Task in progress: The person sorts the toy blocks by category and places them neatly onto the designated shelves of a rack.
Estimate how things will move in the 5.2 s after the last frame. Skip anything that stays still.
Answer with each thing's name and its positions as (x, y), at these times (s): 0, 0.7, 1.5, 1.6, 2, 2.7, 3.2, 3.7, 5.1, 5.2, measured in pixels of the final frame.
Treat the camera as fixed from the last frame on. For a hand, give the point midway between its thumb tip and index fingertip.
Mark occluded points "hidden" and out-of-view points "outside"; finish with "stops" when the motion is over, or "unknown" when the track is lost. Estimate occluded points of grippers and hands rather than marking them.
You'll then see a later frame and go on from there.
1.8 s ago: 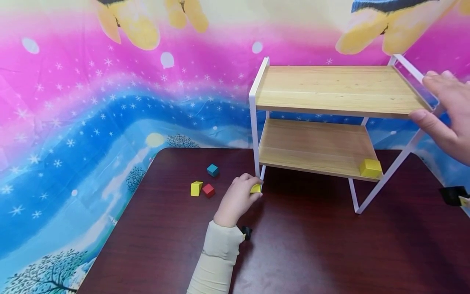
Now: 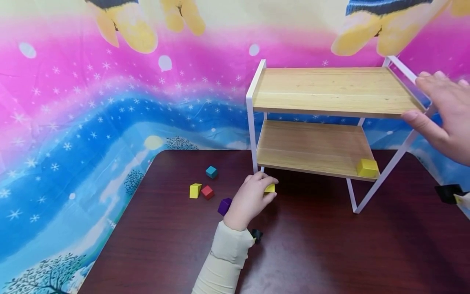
yellow cube block: (269, 189) (279, 188) (287, 184) (289, 183) (293, 177) (301, 171) (311, 168) (319, 168) (338, 163) (339, 164)
left hand: (279, 189) (288, 188) (297, 184) (299, 183) (303, 177) (311, 170) (320, 166) (328, 165) (349, 161) (349, 162)

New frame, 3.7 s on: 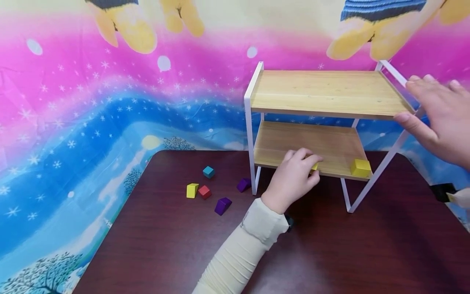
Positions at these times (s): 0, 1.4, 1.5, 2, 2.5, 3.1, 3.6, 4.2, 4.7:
yellow cube block: (314, 167) (332, 163) (333, 164) (335, 164) (336, 165) (338, 166) (336, 166) stops
left hand: (323, 165) (342, 161) (343, 162) (346, 164) (346, 164) (346, 165) (342, 165) (331, 165) (318, 167)

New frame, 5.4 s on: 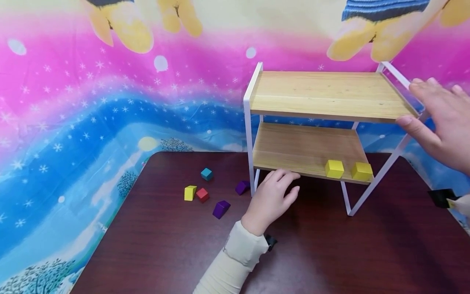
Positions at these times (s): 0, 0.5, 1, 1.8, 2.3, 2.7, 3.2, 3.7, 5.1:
left hand: (302, 182) (289, 182) (271, 179) (233, 171) (220, 173) (216, 175) (213, 182) (209, 186) (211, 195)

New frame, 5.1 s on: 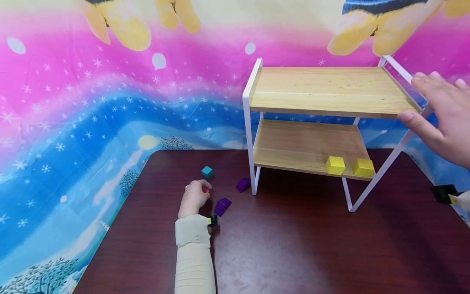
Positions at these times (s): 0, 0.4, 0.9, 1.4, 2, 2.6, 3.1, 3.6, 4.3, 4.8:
red cube block: (207, 191) (207, 191) (208, 190) (208, 189) (209, 187) (212, 185) (213, 184) (214, 183) (216, 182) (221, 181)
left hand: (212, 193) (212, 193) (213, 192) (214, 191) (215, 188) (218, 186) (220, 185) (221, 183) (224, 182) (228, 181)

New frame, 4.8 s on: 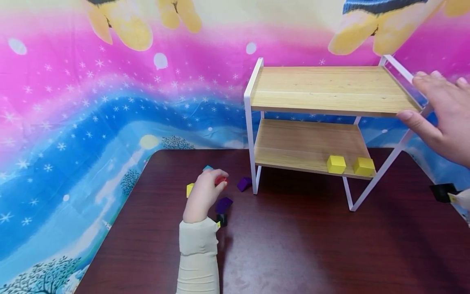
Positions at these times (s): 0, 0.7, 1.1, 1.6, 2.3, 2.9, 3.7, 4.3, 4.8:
red cube block: (222, 180) (231, 183) (234, 183) (239, 186) (252, 187) (260, 189) (275, 181) (286, 172) (294, 167)
left hand: (230, 181) (239, 184) (243, 186) (250, 188) (259, 189) (268, 190) (282, 183) (292, 174) (300, 170)

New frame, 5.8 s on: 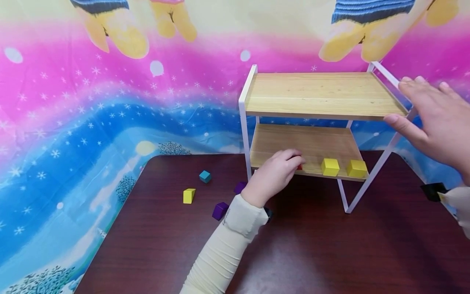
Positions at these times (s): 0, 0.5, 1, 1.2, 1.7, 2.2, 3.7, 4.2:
left hand: (305, 166) (308, 166) (312, 166) (312, 166) (311, 167) (302, 171) (277, 181) (263, 176)

